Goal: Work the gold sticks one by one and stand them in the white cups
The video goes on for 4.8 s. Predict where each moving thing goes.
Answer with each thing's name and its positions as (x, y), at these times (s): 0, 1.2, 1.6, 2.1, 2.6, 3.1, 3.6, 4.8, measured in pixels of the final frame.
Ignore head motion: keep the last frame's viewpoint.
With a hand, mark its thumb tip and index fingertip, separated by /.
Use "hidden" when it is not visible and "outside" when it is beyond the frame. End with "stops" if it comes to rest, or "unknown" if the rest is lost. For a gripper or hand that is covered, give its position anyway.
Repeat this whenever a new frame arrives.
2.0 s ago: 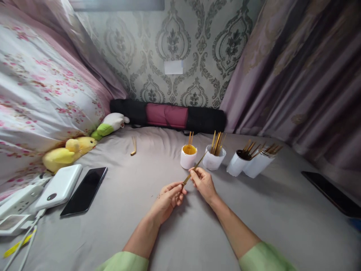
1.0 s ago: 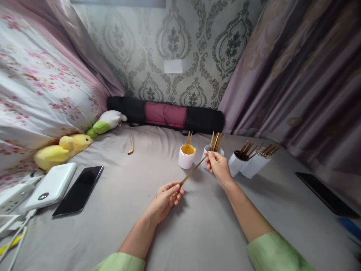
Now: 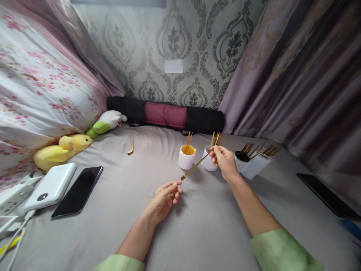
gold stick: (196, 165) (202, 143) (202, 140) (194, 144) (191, 144) (189, 145) (189, 144) hidden
right hand: (214, 145)/(211, 150) (220, 125)/(216, 130) (218, 123)/(213, 128) (201, 129)/(197, 133) (195, 134)/(191, 137) (192, 135)/(189, 138) (192, 137)/(189, 141) (194, 144)/(191, 148)

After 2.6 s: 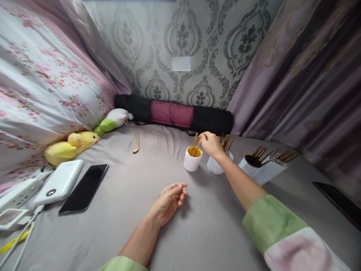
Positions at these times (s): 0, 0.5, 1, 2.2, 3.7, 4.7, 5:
left hand: (183, 186)/(186, 185) (183, 185)/(186, 185) (184, 186)/(187, 186) (184, 186)/(186, 186) (170, 173)/(170, 173) (134, 155)/(133, 155) (132, 153)/(133, 153)
right hand: (202, 135)/(198, 138) (199, 136)/(196, 139) (199, 139)/(195, 143) (202, 146)/(198, 150) (190, 174)/(186, 179) stops

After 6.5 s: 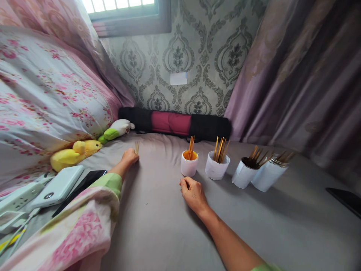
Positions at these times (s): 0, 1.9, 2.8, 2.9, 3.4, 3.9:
gold stick: hidden (139, 149) (157, 166) (159, 168) (164, 173) (167, 170)

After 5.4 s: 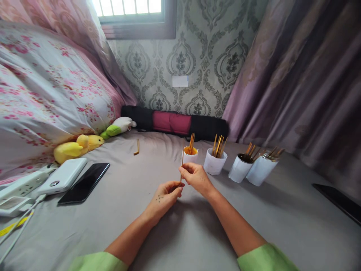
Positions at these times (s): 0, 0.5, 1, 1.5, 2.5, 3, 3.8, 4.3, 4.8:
gold stick: (182, 166) (188, 162) (190, 160) (191, 167) (203, 144) (199, 138) (189, 141) stops
left hand: (184, 188)/(186, 186) (179, 185)/(181, 179) (183, 187)/(185, 180) (183, 187)/(185, 182) (177, 179)/(180, 179) stops
right hand: (179, 168)/(179, 172) (184, 165)/(183, 169) (185, 164)/(187, 170) (199, 143)/(198, 150) (219, 120)/(219, 127) (209, 115)/(209, 122) (191, 127)/(190, 131) (188, 133)/(186, 136) (189, 132)/(188, 135)

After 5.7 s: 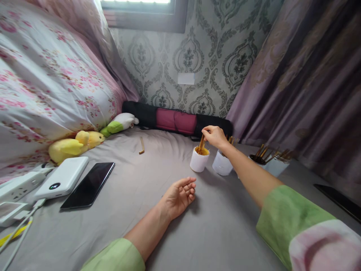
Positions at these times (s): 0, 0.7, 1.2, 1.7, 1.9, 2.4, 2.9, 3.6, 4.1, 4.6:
left hand: (191, 179)/(194, 180) (191, 179)/(194, 180) (192, 179)/(194, 180) (191, 180)/(192, 182) (191, 180)/(191, 182) (189, 179)/(190, 181) (188, 180)/(188, 180) (166, 162)/(164, 162) (151, 147)/(148, 147) unknown
right hand: (203, 131)/(201, 132) (212, 129)/(208, 131) (217, 138)/(213, 145) (209, 151)/(205, 161) (201, 161)/(197, 171) (196, 172)/(192, 179) (196, 172)/(192, 180) stops

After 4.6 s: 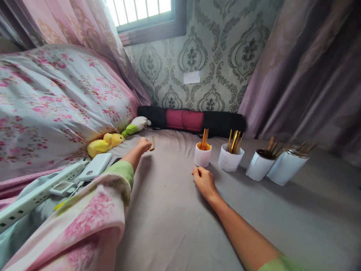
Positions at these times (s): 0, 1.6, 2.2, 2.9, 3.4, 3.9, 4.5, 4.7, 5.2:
gold stick: hidden (154, 142) (154, 142) (154, 142) (154, 142) (156, 142) (158, 142) (161, 143) (166, 148)

